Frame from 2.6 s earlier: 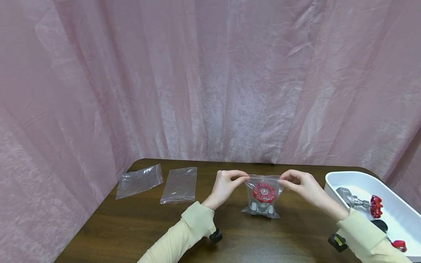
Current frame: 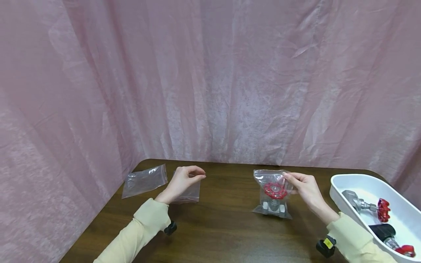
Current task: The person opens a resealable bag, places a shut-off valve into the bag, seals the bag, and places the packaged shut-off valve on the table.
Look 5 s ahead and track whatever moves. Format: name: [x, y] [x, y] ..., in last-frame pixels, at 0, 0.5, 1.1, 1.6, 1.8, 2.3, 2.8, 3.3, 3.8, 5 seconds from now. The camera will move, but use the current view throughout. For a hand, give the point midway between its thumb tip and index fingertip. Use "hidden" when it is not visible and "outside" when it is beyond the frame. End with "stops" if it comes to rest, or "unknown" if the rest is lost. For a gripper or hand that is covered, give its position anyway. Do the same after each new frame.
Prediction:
sealed clear bag with red-handled valve: [273, 194] [285, 188] [297, 183] [299, 183] [298, 183] [296, 182] [295, 182] stops
clear resealable bag: [187, 189] [187, 189] [186, 185] [188, 183] [187, 181] [197, 177] [207, 173] [214, 172] [217, 172] [222, 174]
left hand: [204, 175] [191, 190] [188, 195] [188, 193] [189, 188] [196, 177] [206, 172] [212, 170] [214, 170] [221, 170]
right hand: [282, 175] [290, 169] [304, 163] [304, 163] [303, 164] [299, 162] [297, 164] [295, 166] [294, 167] [303, 166]

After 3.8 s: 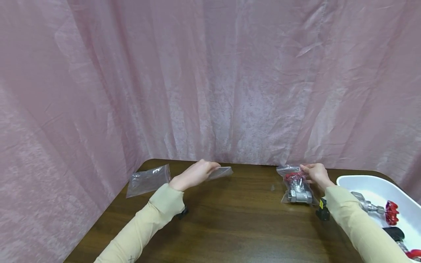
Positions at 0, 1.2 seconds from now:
right hand: [299, 168] [308, 166]

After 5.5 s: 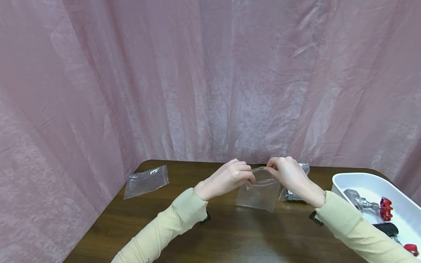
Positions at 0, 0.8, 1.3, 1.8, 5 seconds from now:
left hand: [250, 184] [259, 191] [251, 182] [252, 180] [248, 181]

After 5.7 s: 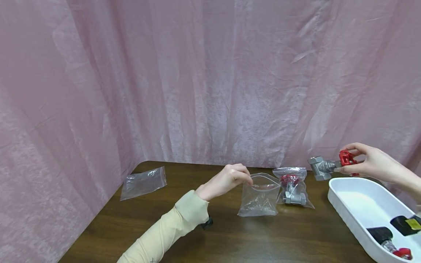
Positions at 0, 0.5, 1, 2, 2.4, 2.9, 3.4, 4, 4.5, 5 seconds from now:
clear resealable bag: [259, 197] [259, 196] [260, 196] [262, 200] [263, 202] [264, 203] [263, 208] [263, 212] stops
metal shut-off valve with red handwheel: [333, 166] [300, 155] [281, 157] [276, 178] [275, 184] [271, 192] [268, 201] [267, 207] stops
left hand: [249, 183] [249, 183] [249, 180] [251, 184] [254, 186] [256, 189] [257, 193] [257, 199] [257, 201] [258, 202]
right hand: [336, 161] [308, 152] [289, 154] [275, 173] [273, 179] [268, 185] [268, 191] [266, 199] [266, 202] [270, 199]

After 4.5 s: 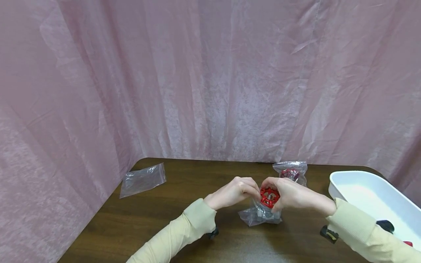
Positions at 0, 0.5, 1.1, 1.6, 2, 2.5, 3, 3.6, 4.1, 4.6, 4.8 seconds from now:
clear resealable bag: [262, 209] [263, 209] [264, 209] [265, 210] [266, 210] [266, 212] [266, 211] [267, 210] [267, 203] [266, 197] [266, 196]
left hand: [257, 197] [258, 199] [257, 197] [258, 200] [258, 202] [258, 204] [257, 206] [259, 202] [255, 193] [251, 185] [250, 184]
right hand: [266, 198] [270, 195] [279, 203] [281, 205] [281, 206] [280, 211] [282, 207] [284, 204] [284, 197] [282, 190] [281, 189]

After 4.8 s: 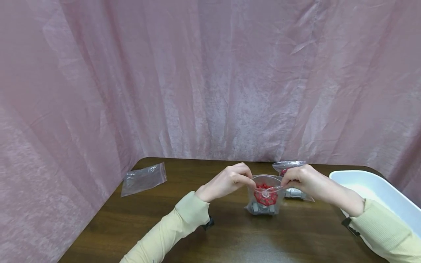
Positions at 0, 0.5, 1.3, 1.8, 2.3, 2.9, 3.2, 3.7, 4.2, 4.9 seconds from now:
right hand: [280, 188] [279, 188] [279, 185] [281, 184] [281, 184] [265, 179] [257, 179] [256, 180] [256, 180] [260, 181]

